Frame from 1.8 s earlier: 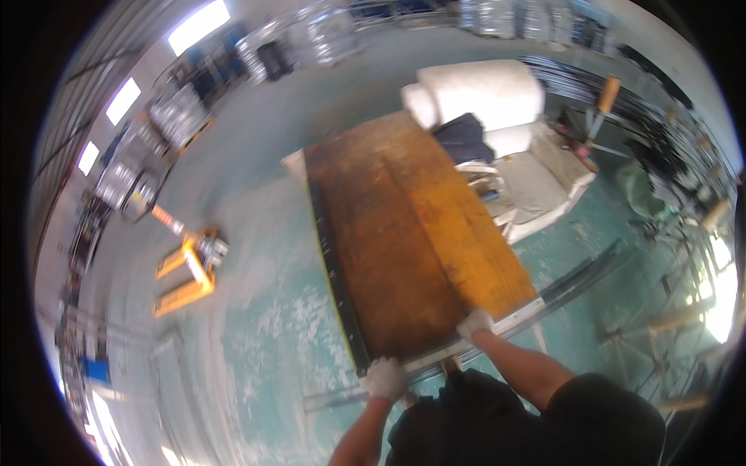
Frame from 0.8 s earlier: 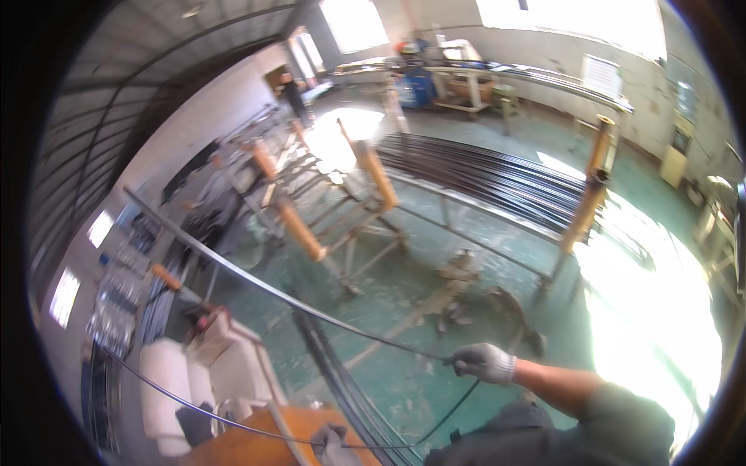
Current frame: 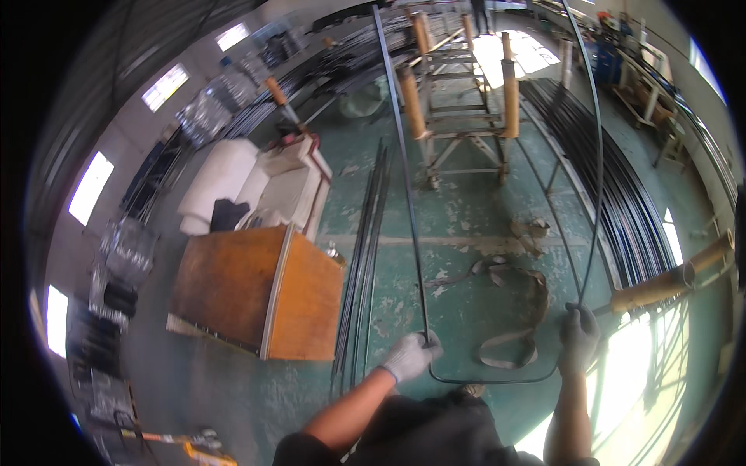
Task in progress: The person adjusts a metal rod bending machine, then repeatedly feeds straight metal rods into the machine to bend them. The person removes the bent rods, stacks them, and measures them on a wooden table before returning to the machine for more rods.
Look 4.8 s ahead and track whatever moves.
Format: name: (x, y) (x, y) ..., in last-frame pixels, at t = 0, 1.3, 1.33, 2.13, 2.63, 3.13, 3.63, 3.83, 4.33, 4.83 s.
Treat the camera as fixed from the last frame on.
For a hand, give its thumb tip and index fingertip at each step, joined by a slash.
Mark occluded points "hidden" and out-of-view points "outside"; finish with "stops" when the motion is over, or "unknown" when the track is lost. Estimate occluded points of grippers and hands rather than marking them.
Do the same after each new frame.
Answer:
U-shaped bent metal rod: (492, 382) (203, 393) (200, 390) (163, 324) (173, 315) (179, 315) stops
left hand: (437, 349)/(434, 348) (194, 414)/(194, 414) (191, 410)/(191, 411) (155, 342)/(155, 342) (167, 332)/(167, 332) stops
right hand: (575, 309)/(569, 306) (196, 349)/(197, 348) (191, 349)/(191, 347) (163, 296)/(164, 294) (173, 291)/(175, 291) stops

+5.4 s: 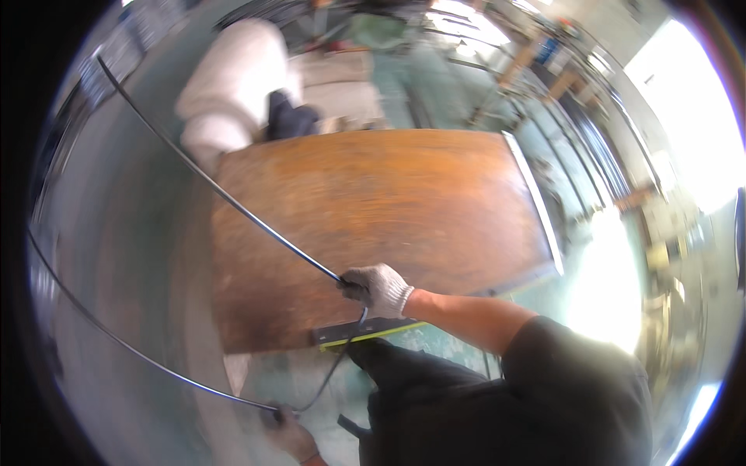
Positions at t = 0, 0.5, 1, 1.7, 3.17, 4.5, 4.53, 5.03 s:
U-shaped bent metal rod: (336, 363) (449, 358) (505, 281) hidden hidden hidden hidden hidden
bundle of bent metal rods: hidden hidden hidden hidden (639, 217) (657, 266) (661, 271) (687, 317)
left hand: (284, 407)/(277, 403) (388, 342)/(385, 340) (426, 307)/(425, 306) (580, 318)/(580, 316) (639, 232)/(636, 229) (666, 250)/(666, 248) (670, 255)/(669, 253) (698, 303)/(697, 304)
right hand: (348, 292)/(344, 282) (499, 316)/(495, 314) (530, 312)/(528, 304) (556, 389)/(551, 389) (644, 333)/(642, 334) (649, 311)/(646, 313) (651, 311)/(649, 313) (671, 334)/(674, 339)

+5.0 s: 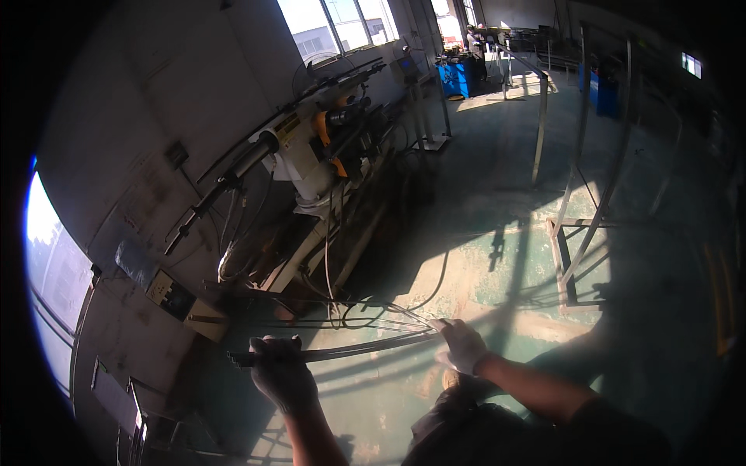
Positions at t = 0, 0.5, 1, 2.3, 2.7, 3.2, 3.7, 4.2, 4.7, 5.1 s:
bundle of bent metal rods: (356, 348) (433, 206) (479, 150) (544, 72) (551, 76) (533, 71) (502, 78) (492, 60) (492, 60) hidden
left hand: (258, 336)/(276, 351) (339, 162)/(348, 173) (388, 166)/(386, 169) (465, 140)/(466, 139) (469, 147)/(470, 145) (459, 148)/(459, 147) (458, 149)/(460, 147) (455, 161)/(456, 160) (407, 167)/(408, 168) (419, 194)/(422, 192)
right hand: (442, 357)/(438, 325) (510, 241)/(509, 240) (529, 144)/(529, 145) (544, 73)/(545, 69) (550, 80)/(556, 84) (530, 76)/(527, 78) (490, 75)/(490, 81) (493, 72)/(497, 73) (422, 66)/(421, 64) (338, 71)/(337, 70)

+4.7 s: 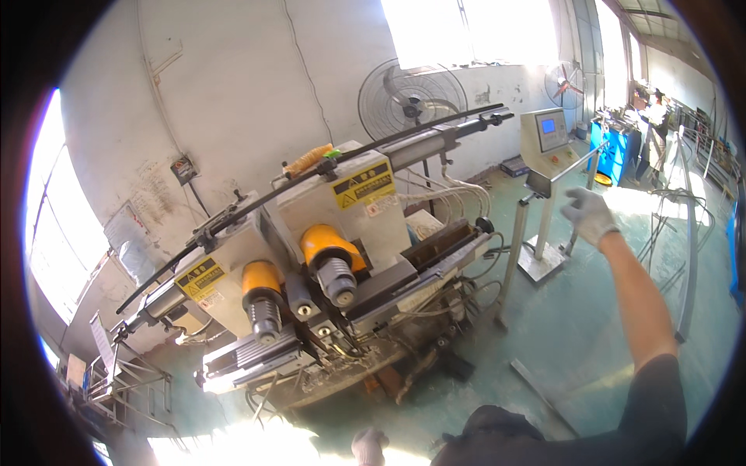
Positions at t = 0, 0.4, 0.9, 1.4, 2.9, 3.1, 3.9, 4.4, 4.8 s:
left hand: (373, 428)/(375, 431) (374, 456)/(376, 459) (363, 465)/(368, 464) outside unknown
right hand: (566, 209)/(569, 194) (345, 144)/(352, 136) unknown

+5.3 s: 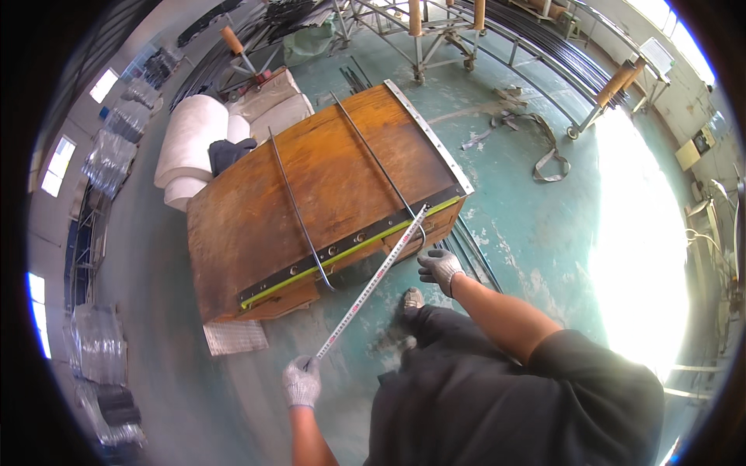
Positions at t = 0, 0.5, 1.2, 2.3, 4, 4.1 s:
U-shaped bent metal rod: (375, 273) (382, 279) (391, 281) (395, 280) (389, 272) (386, 271)
green tape measure: (309, 366) (286, 325) (291, 307) (295, 309) (285, 272) (284, 270)
left hand: (314, 361)/(311, 364) (294, 321)/(291, 325) (299, 305)/(297, 308) (302, 306)/(301, 310) (293, 265)/(292, 270) (292, 262)/(291, 267)
right hand: (417, 255)/(424, 253) (420, 251)/(421, 249) (429, 249)/(447, 236) (433, 248)/(443, 231) (425, 221)/(430, 225) (427, 218)/(428, 223)

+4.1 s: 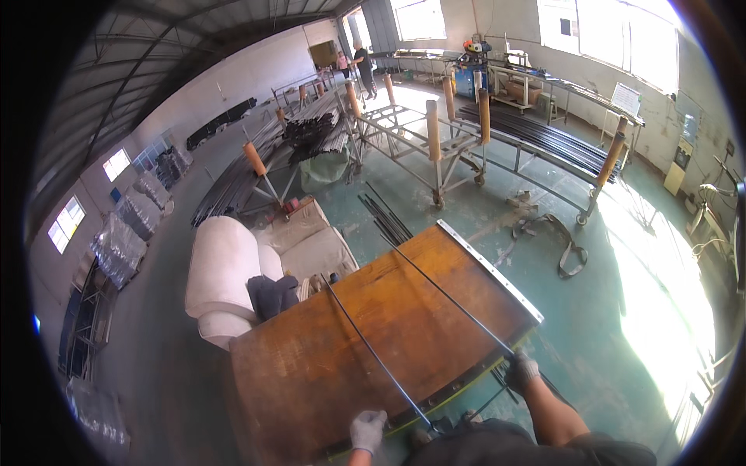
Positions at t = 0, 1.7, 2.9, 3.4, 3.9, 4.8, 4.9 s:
U-shaped bent metal rod: (484, 405) (657, 411) hidden hidden hidden hidden hidden
left hand: (385, 415)/(381, 418) (452, 320)/(435, 313) (661, 292)/(657, 292) (694, 275)/(692, 277) (712, 280)/(710, 281) unknown
right hand: (511, 352)/(509, 355) (691, 390)/(682, 391) unknown

